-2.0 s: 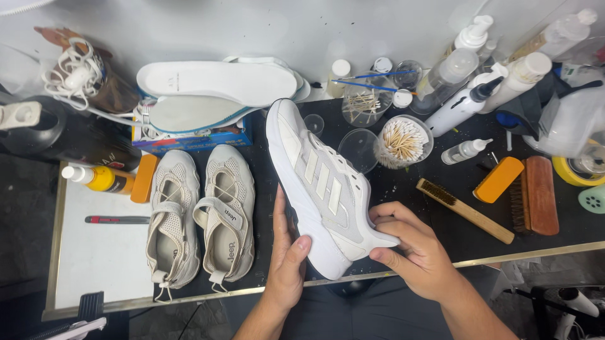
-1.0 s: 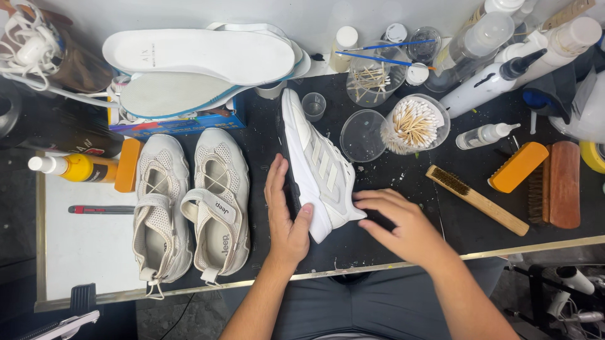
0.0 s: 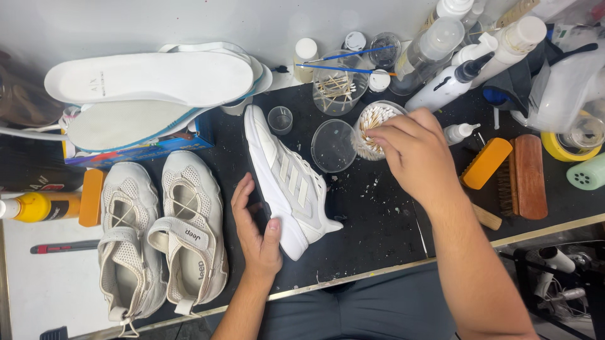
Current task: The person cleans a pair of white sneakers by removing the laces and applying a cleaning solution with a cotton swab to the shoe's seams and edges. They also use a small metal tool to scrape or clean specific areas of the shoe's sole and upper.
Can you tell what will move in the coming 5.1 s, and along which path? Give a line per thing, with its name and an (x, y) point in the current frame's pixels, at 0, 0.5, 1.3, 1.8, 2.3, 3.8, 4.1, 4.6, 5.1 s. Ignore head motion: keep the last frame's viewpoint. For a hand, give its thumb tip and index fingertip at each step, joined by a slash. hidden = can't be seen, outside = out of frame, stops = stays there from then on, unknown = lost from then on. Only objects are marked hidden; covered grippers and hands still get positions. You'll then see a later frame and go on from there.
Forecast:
wooden cotton swab: hidden (396, 122) (333, 179) (377, 187) (363, 184) (364, 191) (361, 213) (351, 234) (357, 219)
small clear dropper bottle: (457, 134) (457, 134) (457, 134) (433, 172) (409, 172) (446, 131) (440, 132) stops
left hand: (277, 219)/(250, 182) (271, 218)/(244, 183) (329, 193)/(331, 185) (371, 204)/(369, 196) (361, 199)/(357, 193) (361, 209)/(358, 200) (364, 222)/(365, 217) (350, 240)/(354, 239) (286, 209)/(242, 179)
right hand: (379, 142)/(374, 133) (407, 128)/(413, 124) (440, 154)/(486, 134) (421, 184)/(438, 148) (405, 188)/(417, 159) (436, 140)/(454, 124) (436, 154)/(479, 128) (357, 245)/(370, 237) (361, 224)/(368, 211)

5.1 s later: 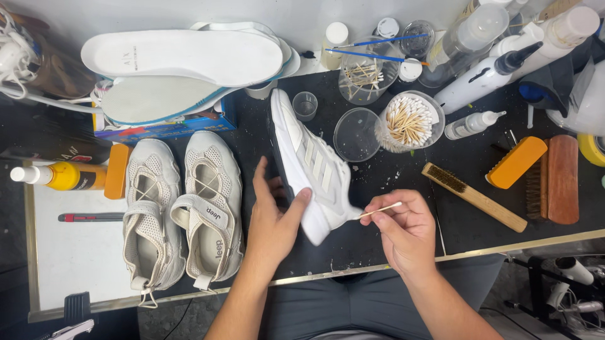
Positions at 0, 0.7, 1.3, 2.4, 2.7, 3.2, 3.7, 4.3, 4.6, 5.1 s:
left hand: (307, 194)/(264, 162) (320, 205)/(290, 176) (319, 206)/(286, 178) (319, 207)/(286, 179) (321, 208)/(286, 178) stops

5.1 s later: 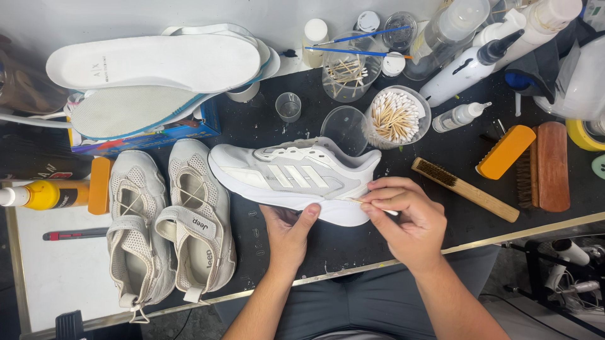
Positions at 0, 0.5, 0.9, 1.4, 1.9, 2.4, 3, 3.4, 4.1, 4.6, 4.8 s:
white striped sneaker: (296, 179) (292, 180) (301, 176) (303, 179) (296, 181) (296, 181) (295, 181) (296, 182) (310, 182) (302, 181) (302, 179)
wooden cotton swab: (373, 205) (376, 203) (374, 200) (372, 219) (359, 225) (361, 224) (356, 223) (359, 223) (405, 193) stops
left hand: (315, 208)/(277, 179) (314, 204)/(272, 176) (315, 203)/(239, 174) (351, 244)/(332, 155) (342, 253)/(320, 163) unknown
right hand: (367, 207)/(376, 207) (371, 206)/(379, 204) (372, 207)/(376, 200) (364, 220)/(363, 212) (352, 227)/(352, 218) (350, 225)/(353, 216) (348, 226)/(351, 217) (350, 224)/(353, 217) (397, 197)/(401, 188) (382, 202)/(385, 184) (359, 212)/(360, 196)

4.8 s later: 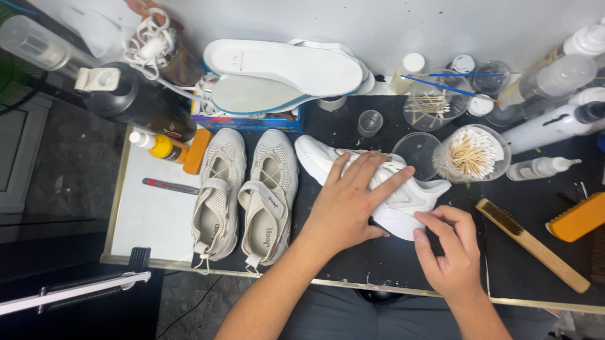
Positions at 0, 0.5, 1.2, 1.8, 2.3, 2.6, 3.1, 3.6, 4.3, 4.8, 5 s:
white striped sneaker: (372, 185) (374, 180) (372, 178) (376, 168) stops
gray and red utility knife: (171, 186) (171, 186) (171, 192) (303, 230) (451, 241) (420, 238) (425, 230) (429, 235) (449, 222) (454, 218) (445, 221)
left hand: (380, 235)/(411, 167) (291, 260)/(295, 237) (169, 203)/(166, 196) (299, 259)/(289, 239) (421, 229)/(422, 206) (428, 222)/(427, 207) (418, 221)/(424, 201) (416, 207)/(421, 195) (402, 208)/(402, 201) (428, 256)/(414, 248) (426, 260)/(415, 257)
right hand: (415, 231)/(421, 216) (394, 236)/(417, 214) (392, 244)/(424, 219) (414, 257)/(411, 228) (452, 241)/(428, 231) (427, 262)/(416, 234) (429, 245)/(418, 221) (439, 240)/(417, 222) (461, 219)/(452, 213) (457, 220)/(453, 209) (451, 239)/(448, 224)

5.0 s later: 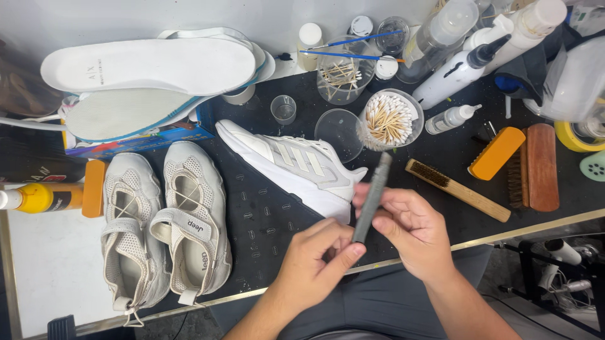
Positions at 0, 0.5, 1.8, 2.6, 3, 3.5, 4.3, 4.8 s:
white striped sneaker: (293, 167) (293, 167) (260, 198) (249, 194) stops
gray and red utility knife: (372, 201) (394, 201) (349, 218) (305, 227) stops
left hand: (362, 247)/(352, 245) (378, 248)/(363, 228) (281, 261)/(236, 220) (268, 255)/(226, 211) (269, 255)/(225, 212) unknown
right hand: (383, 216)/(378, 201) (399, 204)/(385, 187) (331, 230)/(328, 218) (279, 252)/(267, 240) (277, 251)/(267, 239) (276, 250)/(265, 238) (282, 250)/(260, 241) (280, 249)/(267, 239)

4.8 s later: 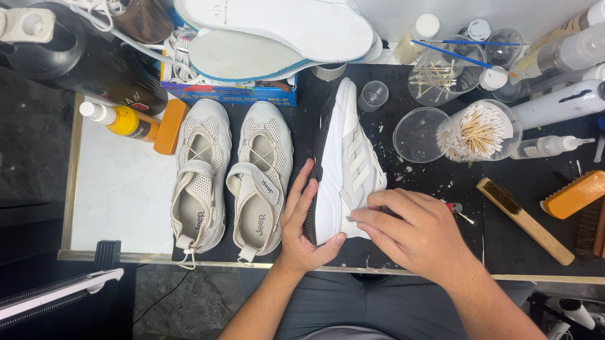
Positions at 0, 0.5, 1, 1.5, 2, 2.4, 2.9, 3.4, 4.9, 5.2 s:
gray and red utility knife: (401, 213) (401, 214) (400, 214) (391, 215) (390, 216) (389, 217) (392, 215) (391, 215) (381, 213) (382, 219)
left hand: (344, 233)/(316, 178) (345, 232)/(317, 178) (346, 232)/(317, 178) (345, 232)/(315, 177) (344, 232)/(315, 177) (344, 232)/(315, 177) (343, 232)/(314, 177) (344, 232)/(315, 178) (351, 235)/(326, 186) (351, 236)/(327, 187)
right hand: (364, 229)/(357, 215) (363, 230)/(355, 215) (364, 230)/(352, 214) (362, 233)/(346, 213) (360, 230)/(347, 214) (360, 228)/(347, 213) (364, 230)/(350, 215) (365, 238)/(345, 216) (360, 224)/(365, 210) (356, 217)/(362, 207)

